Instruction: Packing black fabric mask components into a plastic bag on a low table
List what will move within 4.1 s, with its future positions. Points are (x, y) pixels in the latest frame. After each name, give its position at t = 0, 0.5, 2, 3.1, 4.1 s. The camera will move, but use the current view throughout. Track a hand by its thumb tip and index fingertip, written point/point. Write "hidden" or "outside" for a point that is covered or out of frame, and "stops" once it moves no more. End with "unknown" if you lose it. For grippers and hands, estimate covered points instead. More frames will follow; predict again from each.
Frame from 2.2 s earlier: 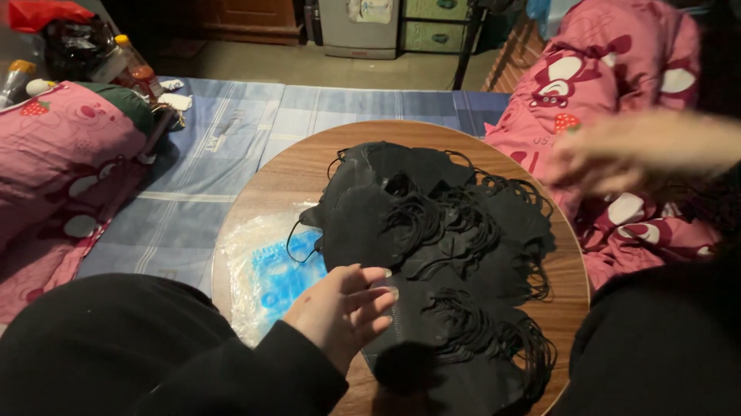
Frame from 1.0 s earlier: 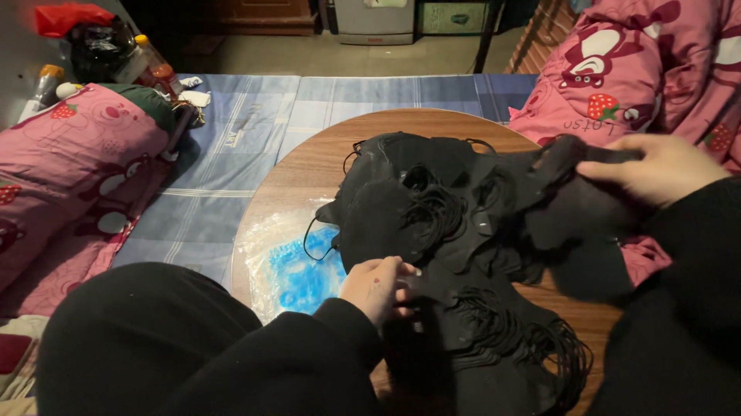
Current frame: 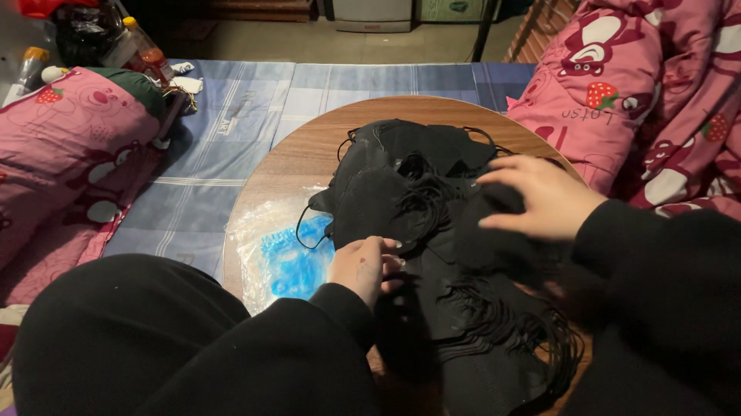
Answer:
stack of black fabric masks: hidden hidden (498, 207) (417, 216) (419, 228)
left hand: (384, 243)/(392, 247) (399, 248)/(407, 254) (399, 248)/(417, 257) (396, 209)/(433, 223) (414, 217)/(424, 222)
right hand: (486, 226)/(482, 181) (492, 270)/(477, 191) (519, 177)/(525, 146) (435, 267)/(427, 252) (520, 192)/(518, 178)

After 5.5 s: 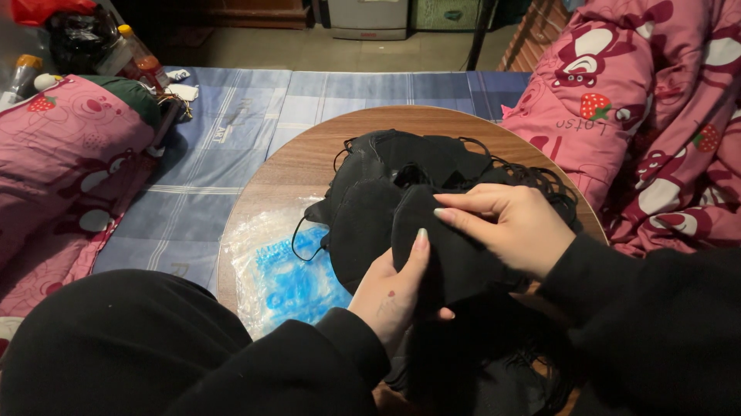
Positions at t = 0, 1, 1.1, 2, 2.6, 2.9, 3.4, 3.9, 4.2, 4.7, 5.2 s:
stack of black fabric masks: (434, 248) (427, 245) (429, 252) (391, 232) (394, 232) (384, 222) (396, 231) (421, 250) (429, 255) (426, 249) (423, 242)
black fabric mask: hidden hidden hidden (479, 238) (479, 230) (479, 240) (459, 230) (436, 247) (436, 252) hidden hidden
left hand: (422, 233)/(448, 248) (420, 243)/(435, 265) (425, 252)/(435, 262) (362, 220)/(385, 240) (372, 218)/(380, 242) (375, 215)/(379, 224) (415, 242)/(416, 253) (436, 219)/(444, 240) (433, 232)/(452, 254) (440, 240)/(445, 266) (433, 239)/(436, 281)
right hand: (450, 219)/(439, 204) (441, 226)/(428, 192) (431, 241)/(411, 198) (483, 252)/(481, 213) (492, 266)/(483, 219) (482, 225)/(471, 214) (468, 218)/(466, 185) (442, 216)/(432, 196) (442, 215)/(430, 199) (438, 221)/(425, 188) (437, 252)/(419, 191)

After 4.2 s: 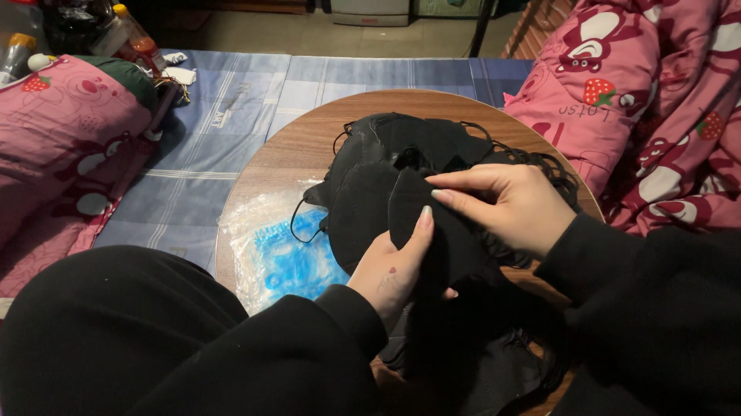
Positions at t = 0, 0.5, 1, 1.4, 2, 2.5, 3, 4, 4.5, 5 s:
stack of black fabric masks: (431, 237) (428, 231) (425, 224) (391, 209) (382, 210) (367, 204) (366, 203) (398, 215) (436, 231) (440, 235)
black fabric mask: hidden hidden hidden hidden (475, 225) (468, 209) (487, 215) (458, 210) (444, 231) (445, 235)
left hand: (436, 213)/(453, 237) (443, 222)/(447, 249) (436, 221)/(437, 264) (373, 179)/(381, 212) (354, 184)/(378, 213) (338, 179)/(371, 209) (333, 180)/(357, 207) (385, 186)/(438, 219) (452, 194)/(443, 223) (451, 202)/(449, 224)
right hand: (445, 197)/(433, 180) (441, 202)/(428, 169) (439, 234)/(422, 173) (472, 209)/(472, 189) (469, 245)/(464, 204) (473, 195)/(478, 185) (503, 236)/(508, 221) (473, 175)/(479, 166) (445, 188)/(443, 172) (443, 189)/(443, 179)

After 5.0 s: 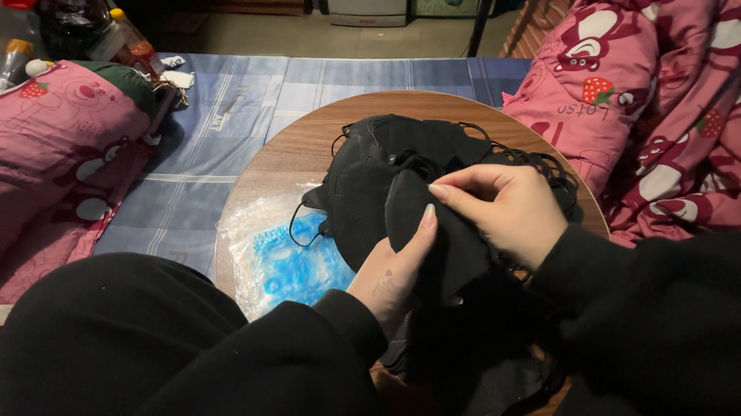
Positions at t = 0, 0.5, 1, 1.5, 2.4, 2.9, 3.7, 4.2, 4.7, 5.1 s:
stack of black fabric masks: (438, 240) (421, 228) (413, 230) (418, 220) (416, 221) (391, 207) (395, 214) (403, 211) (401, 210) (437, 240)
black fabric mask: (442, 240) (429, 228) hidden hidden hidden hidden hidden hidden hidden hidden
black fabric mask: hidden hidden hidden hidden hidden hidden (456, 236) (463, 188) (451, 223) (442, 238)
left hand: (447, 208)/(446, 230) (413, 199)/(425, 227) (424, 242)/(424, 246) (421, 248)/(419, 254) (415, 253)/(410, 245) (369, 180)/(371, 220) (397, 208)/(397, 217) (401, 209)/(401, 223) (404, 195)/(468, 230) (450, 219)/(452, 235)
right hand: (440, 194)/(440, 185) (455, 212)/(453, 181) (422, 232)/(408, 165) (419, 235)/(407, 175) (421, 230)/(412, 187) (457, 219)/(452, 179) (477, 277)/(460, 257) (484, 172)/(483, 168) (460, 180)/(455, 169) (447, 196)/(438, 181)

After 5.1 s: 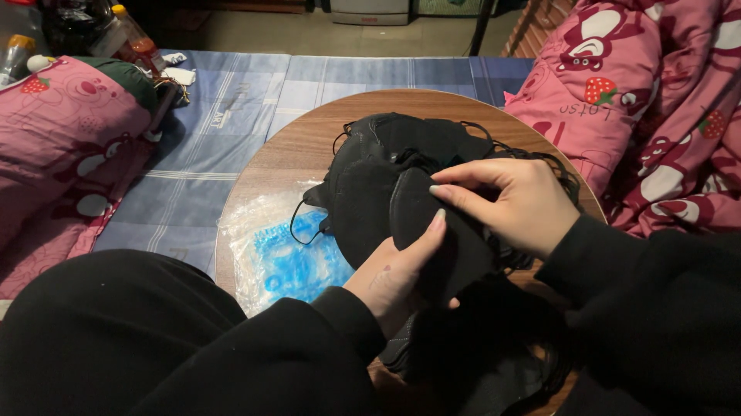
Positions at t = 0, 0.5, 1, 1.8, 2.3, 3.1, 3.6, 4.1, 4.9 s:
stack of black fabric masks: (438, 237) (437, 236) (425, 222) (422, 223) (377, 205) (372, 209) (425, 229) (429, 232) (420, 224)
black fabric mask: hidden hidden hidden hidden (455, 236) (458, 162) (432, 225) (433, 229) hidden
left hand: (451, 215)/(452, 232) (444, 219)/(452, 251) (437, 250)/(425, 245) (424, 241)/(415, 247) (346, 178)/(375, 213) (350, 187)/(374, 213) (453, 209)/(452, 241) (448, 219)/(450, 245) (428, 226)/(429, 255)
right hand: (447, 193)/(439, 177) (446, 197)/(438, 189) (410, 224)/(417, 186) (424, 205)/(415, 189) (446, 229)/(445, 202) (487, 162)/(477, 149) (442, 203)/(441, 175) (439, 208)/(438, 182) (443, 227)/(424, 178)

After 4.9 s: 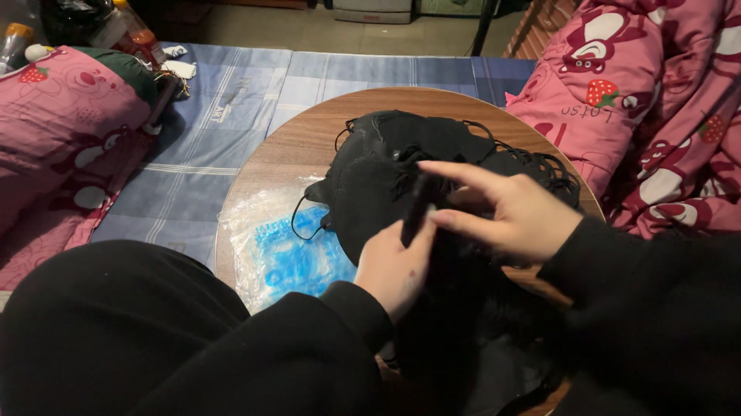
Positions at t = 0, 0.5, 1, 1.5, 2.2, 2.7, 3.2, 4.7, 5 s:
stack of black fabric masks: (424, 220) (389, 199) (392, 201) (382, 205) (426, 224) (433, 226) (431, 224) (394, 208) (396, 210)
black fabric mask: hidden (499, 183) (497, 182) (461, 170) (443, 224) (439, 227) hidden hidden hidden
left hand: (432, 221)/(432, 251) (378, 168)/(383, 195) (375, 172)/(384, 196) (373, 184)/(395, 203) (405, 190)/(442, 220) (442, 198)/(450, 229) (437, 211)/(447, 244) (385, 179)/(388, 217) (379, 189)/(399, 223)
right hand: (447, 223)/(429, 174) (494, 212)/(496, 165) (499, 205)/(499, 174) (493, 143)/(494, 136) (444, 192)/(440, 170) (440, 193)/(437, 174) (433, 193)/(428, 166) (518, 222)/(518, 180) (524, 217)/(525, 181)

